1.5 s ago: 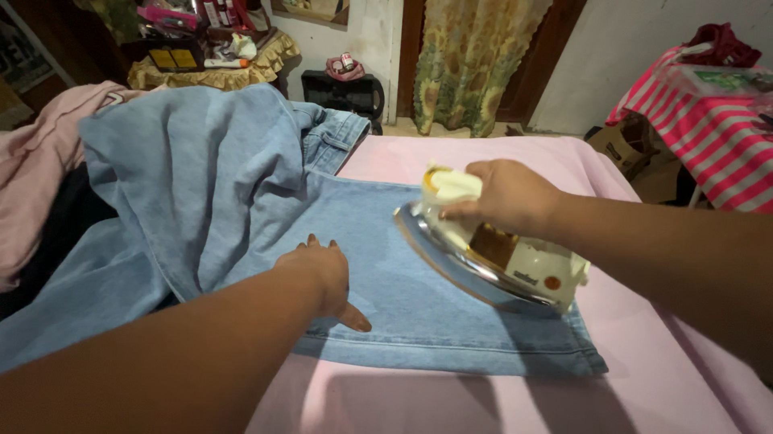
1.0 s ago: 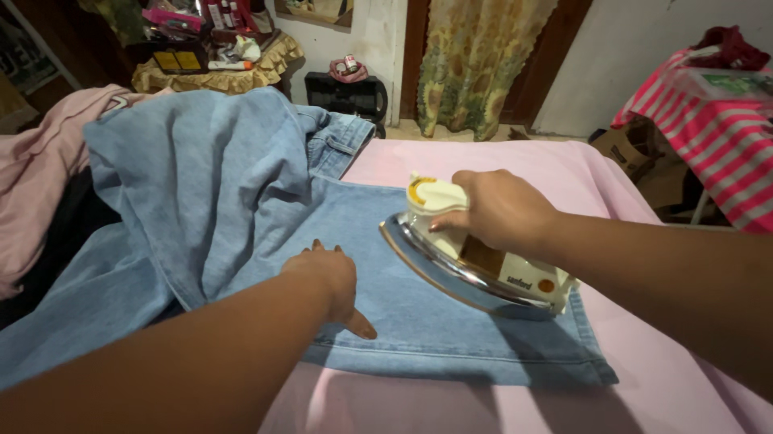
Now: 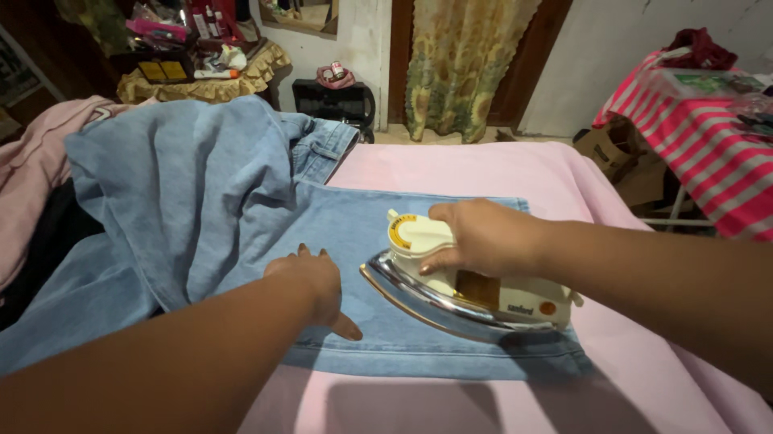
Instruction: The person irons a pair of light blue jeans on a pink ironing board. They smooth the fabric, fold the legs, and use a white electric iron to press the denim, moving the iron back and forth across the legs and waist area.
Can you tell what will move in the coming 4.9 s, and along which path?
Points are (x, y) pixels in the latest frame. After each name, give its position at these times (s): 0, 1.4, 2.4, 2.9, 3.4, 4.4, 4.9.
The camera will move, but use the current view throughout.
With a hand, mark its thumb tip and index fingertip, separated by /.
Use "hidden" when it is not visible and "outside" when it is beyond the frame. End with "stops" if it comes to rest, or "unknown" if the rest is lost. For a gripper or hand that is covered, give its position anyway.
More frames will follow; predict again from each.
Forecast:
white electric iron: (473, 283) (539, 270) (472, 234) (462, 277) (453, 297) (439, 257) (430, 287)
left hand: (356, 345)/(317, 268) (355, 341)/(318, 247) (361, 344)/(324, 249) (327, 339)/(304, 241) (304, 336)/(280, 245) (306, 343)/(275, 251) (300, 340)/(274, 254)
right hand: (417, 276)/(437, 242) (492, 245)/(520, 216) (428, 211)/(444, 193) (418, 278)/(422, 259) (402, 302)/(417, 266) (393, 239)/(404, 216) (380, 284)/(396, 248)

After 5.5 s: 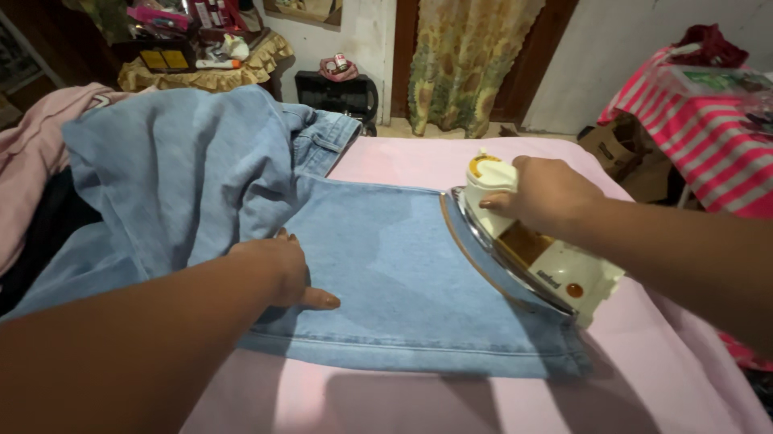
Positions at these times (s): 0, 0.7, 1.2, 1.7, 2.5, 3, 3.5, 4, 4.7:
white electric iron: (525, 245) (547, 274) (550, 257) (537, 235) (549, 162) (546, 160) (533, 147) stops
left hand: (333, 309)/(288, 240) (360, 300)/(320, 231) (363, 310)/(337, 235) (352, 304)/(327, 277) (348, 300)/(320, 271) (350, 296)/(316, 270) (340, 265)/(324, 250) (171, 196)/(63, 187) (348, 233)/(368, 240)
right hand: (479, 208)/(515, 184) (497, 262)/(503, 237) (509, 210)/(551, 199) (493, 200)/(535, 181) (515, 139)/(535, 112) (524, 147)/(533, 116) (440, 198)/(450, 174) (448, 235)/(462, 228) (340, 157)/(372, 189)

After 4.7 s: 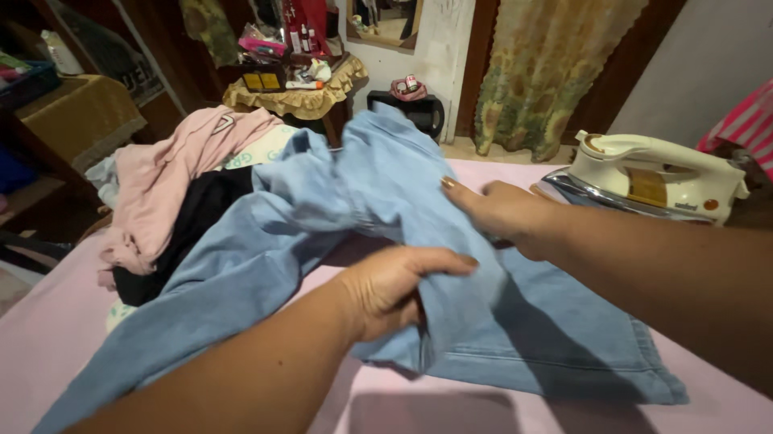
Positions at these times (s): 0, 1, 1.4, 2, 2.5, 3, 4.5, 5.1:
light blue jeans: (386, 229) (382, 241) (372, 237) (382, 242) (393, 246) (405, 255) (366, 219) (437, 240)
left hand: (465, 259)/(478, 268) (330, 178)/(333, 184) (308, 162)/(316, 170) (363, 214)/(368, 238) (373, 223)/(374, 244) (363, 211)/(317, 199) (398, 228)/(402, 220) (534, 290)/(517, 239)
right hand: (446, 183)/(466, 215) (470, 217)/(480, 229) (512, 252)/(516, 224) (586, 269)/(638, 295) (592, 287)/(614, 307) (629, 235)/(621, 238) (490, 239)/(484, 266) (664, 274)/(670, 295)

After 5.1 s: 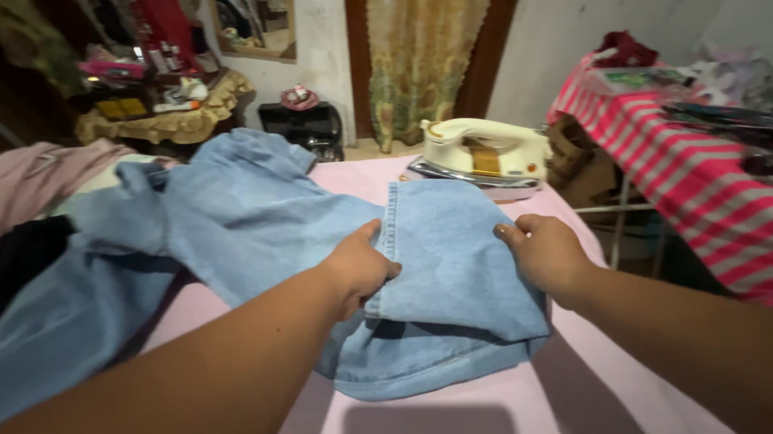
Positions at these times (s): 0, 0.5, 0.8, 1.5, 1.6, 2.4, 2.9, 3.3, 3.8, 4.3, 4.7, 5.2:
light blue jeans: (296, 247) (293, 253) (300, 254) (304, 264) (307, 273) (309, 269) (314, 272) (309, 277) (296, 275) (299, 276) (302, 289) (309, 289)
left hand: (399, 272)/(382, 228) (472, 292)/(464, 273) (453, 321)/(437, 313) (434, 386)/(438, 355) (461, 400)/(443, 376) (277, 293)/(251, 251) (296, 334)/(281, 289) (276, 340)/(282, 327) (248, 212)/(211, 171) (240, 216)/(242, 206) (325, 287)/(333, 277) (311, 199)/(297, 180)
right hand: (496, 231)/(507, 247) (573, 249)/(589, 261) (557, 290)/(583, 307) (572, 309)/(587, 289) (585, 312)/(596, 292) (583, 282)/(614, 275) (580, 253)/(603, 218) (434, 267)/(416, 246) (417, 276)/(408, 256) (393, 250)/(400, 231) (348, 198)/(384, 202) (355, 228)/(365, 238)

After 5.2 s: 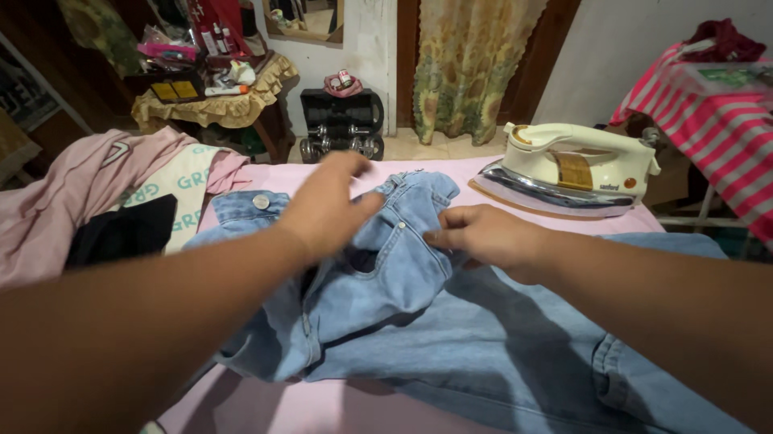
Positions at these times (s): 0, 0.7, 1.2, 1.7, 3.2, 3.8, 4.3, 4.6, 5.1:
light blue jeans: (374, 301) (385, 307) (393, 297) (389, 294) (382, 269) (385, 274) (410, 322) stops
left hand: (386, 204)/(368, 181) (399, 126)/(406, 131) (345, 228)/(352, 210) (389, 210)/(370, 204) (322, 325)/(351, 286) (325, 338)/(343, 326) (417, 314)/(403, 260) (376, 309)/(339, 261) (369, 309)/(336, 264)
right hand: (428, 238)/(436, 250) (430, 213)/(413, 200) (468, 183)/(436, 176) (426, 173)/(418, 168) (506, 416)/(523, 382) (515, 433)/(525, 418) (478, 349)/(468, 290) (511, 327)/(506, 270) (536, 323)/(531, 263)

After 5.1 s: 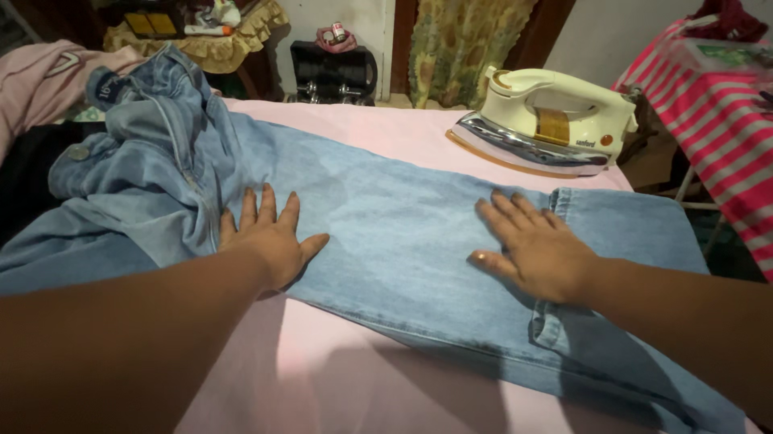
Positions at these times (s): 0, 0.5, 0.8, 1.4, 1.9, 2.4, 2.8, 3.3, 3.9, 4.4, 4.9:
white electric iron: (550, 124) (550, 124) (550, 124) (551, 130) (504, 112) (437, 214) (443, 195) (449, 239) (450, 217) (453, 239) (464, 234)
left hand: (321, 237)/(295, 195) (333, 242)/(311, 196) (336, 254)/(307, 201) (325, 253)/(296, 202) (308, 249)/(271, 202) (304, 250)/(272, 204) (308, 254)/(273, 207) unknown
right hand: (476, 258)/(482, 205) (492, 216)/(500, 163) (536, 124)/(547, 75) (523, 119)/(545, 89) (482, 89)/(507, 70) (393, 205)/(414, 171) (398, 180)/(417, 152) (400, 242)/(415, 208) (400, 200)/(415, 176) (399, 235)/(424, 201) (410, 220)/(425, 193)

